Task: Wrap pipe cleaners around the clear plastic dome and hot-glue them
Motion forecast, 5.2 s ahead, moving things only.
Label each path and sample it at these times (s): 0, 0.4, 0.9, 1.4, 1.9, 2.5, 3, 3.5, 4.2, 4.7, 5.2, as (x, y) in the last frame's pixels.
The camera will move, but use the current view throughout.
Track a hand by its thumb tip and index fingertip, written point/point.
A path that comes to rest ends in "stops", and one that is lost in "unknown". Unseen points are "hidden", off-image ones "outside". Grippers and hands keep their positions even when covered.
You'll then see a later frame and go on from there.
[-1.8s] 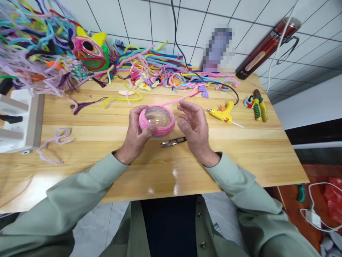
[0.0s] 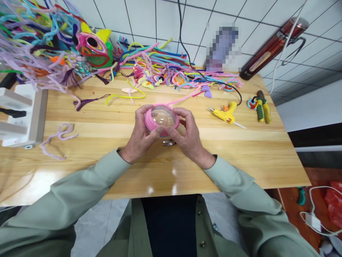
clear plastic dome wrapped in pink pipe cleaners: (162, 121) (162, 121) (163, 123) (164, 122) (165, 123) (168, 123) stops
left hand: (163, 131)/(151, 107) (170, 136)/(156, 109) (169, 133)/(161, 111) (171, 134)/(162, 112) (155, 126)/(160, 113) (167, 133)/(163, 115) (163, 132)/(162, 117) (167, 133)/(163, 119) (162, 128)/(161, 121) (163, 128)/(161, 122) (165, 130)/(162, 124)
right hand: (164, 129)/(171, 112) (164, 128)/(172, 112) (161, 127)/(173, 114) (162, 129)/(172, 112) (163, 131)/(174, 111) (170, 128)/(176, 109) (166, 130)/(176, 108) (168, 128)/(174, 108) (169, 134)/(170, 111) (164, 135)/(170, 111) (163, 135)/(169, 112)

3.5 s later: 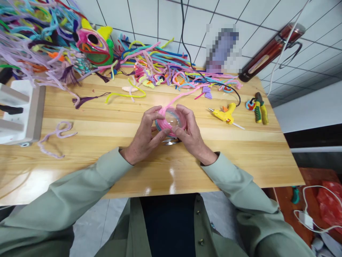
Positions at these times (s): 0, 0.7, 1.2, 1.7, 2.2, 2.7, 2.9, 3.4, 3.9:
left hand: (168, 132)/(164, 118) (163, 127)/(162, 120) (164, 127)/(162, 122) (165, 130)/(163, 124) (168, 131)/(163, 125) (165, 125)/(160, 124) (165, 125)/(157, 119) (163, 122)/(168, 113) (162, 125)/(163, 109)
right hand: (170, 128)/(175, 107) (170, 133)/(171, 110) (165, 134)/(171, 110) (164, 134)/(170, 111) (168, 135)/(172, 112) (167, 137)/(171, 114) (166, 138)/(170, 115) stops

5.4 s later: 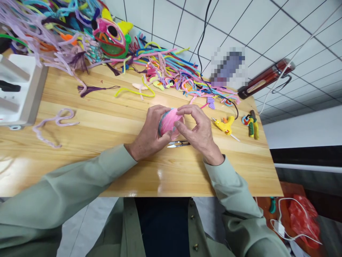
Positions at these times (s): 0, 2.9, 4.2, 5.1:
clear plastic dome wrapped in pink pipe cleaners: (171, 124) (165, 113) (164, 111) (167, 112)
left hand: (170, 131)/(172, 112) (160, 104)/(158, 103) (167, 114)/(157, 100) (172, 118)/(160, 101)
right hand: (173, 121)/(176, 116) (173, 133)/(165, 123) (169, 137)/(164, 121) (175, 135)/(170, 123)

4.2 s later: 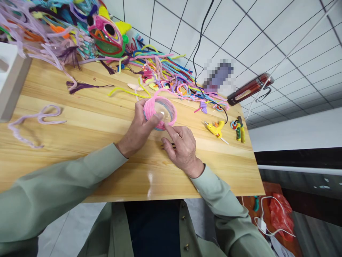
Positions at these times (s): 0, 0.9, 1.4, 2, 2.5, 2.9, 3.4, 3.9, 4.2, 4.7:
clear plastic dome wrapped in pink pipe cleaners: (160, 113) (163, 114) stops
left hand: (163, 116)/(153, 102) (168, 121)/(156, 103) (170, 121)/(157, 103) (170, 122)/(159, 106) (169, 123)/(159, 106) (169, 123)/(159, 106) (170, 122)/(159, 106) (169, 123)/(159, 107) (170, 123)/(160, 107) (169, 122)/(158, 104)
right hand: (165, 139)/(160, 123) (170, 137)/(166, 125) (177, 131)/(172, 125) (176, 130)/(174, 126) (185, 124)/(185, 129) (195, 119)/(190, 126) (200, 118)/(196, 124) (185, 123)/(187, 119) (179, 128)/(175, 123) (180, 129)/(178, 129)

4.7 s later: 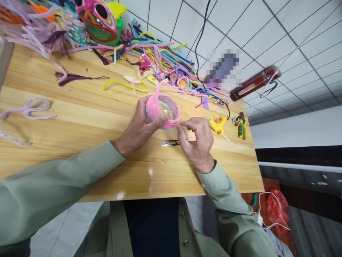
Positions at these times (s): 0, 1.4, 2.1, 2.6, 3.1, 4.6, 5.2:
clear plastic dome wrapped in pink pipe cleaners: (163, 111) (158, 104) (157, 104) (155, 100) (157, 100) stops
left hand: (169, 117)/(157, 98) (164, 110)/(152, 91) (167, 109)/(150, 91) (162, 107)/(151, 83) (159, 108)/(149, 87) (160, 109)/(152, 87) (162, 111)/(152, 89)
right hand: (180, 125)/(178, 125) (152, 157)/(148, 144) (150, 143)/(154, 145) (153, 139)/(150, 142) (152, 139)/(155, 141) (154, 137)/(152, 139) (162, 135)/(160, 137)

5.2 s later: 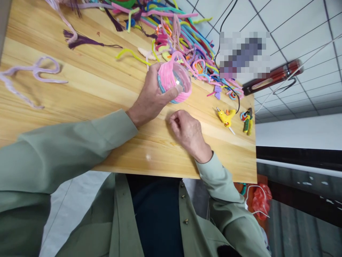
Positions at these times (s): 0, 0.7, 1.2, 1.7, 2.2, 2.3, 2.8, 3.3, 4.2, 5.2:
clear plastic dome wrapped in pink pipe cleaners: (175, 81) (175, 82) (174, 82) (177, 86) (179, 92) (179, 92) (179, 92) (179, 93) (179, 94) (179, 97)
left hand: (178, 92)/(170, 67) (177, 91)/(171, 67) (179, 93)/(169, 67) (184, 92)/(172, 71) (188, 96)/(177, 78) (188, 96)/(177, 78) (187, 95)/(177, 78) (185, 93)/(176, 79) (187, 95)/(177, 80) (186, 98)/(178, 85)
right hand: (173, 118)/(170, 121) (164, 117)/(164, 119) (165, 118)/(164, 120) (192, 110)/(187, 115) (193, 102)/(188, 104) (191, 102)/(186, 104) (194, 106)/(185, 97) (189, 109)/(183, 101) (185, 109)/(181, 99) (186, 108)/(181, 105)

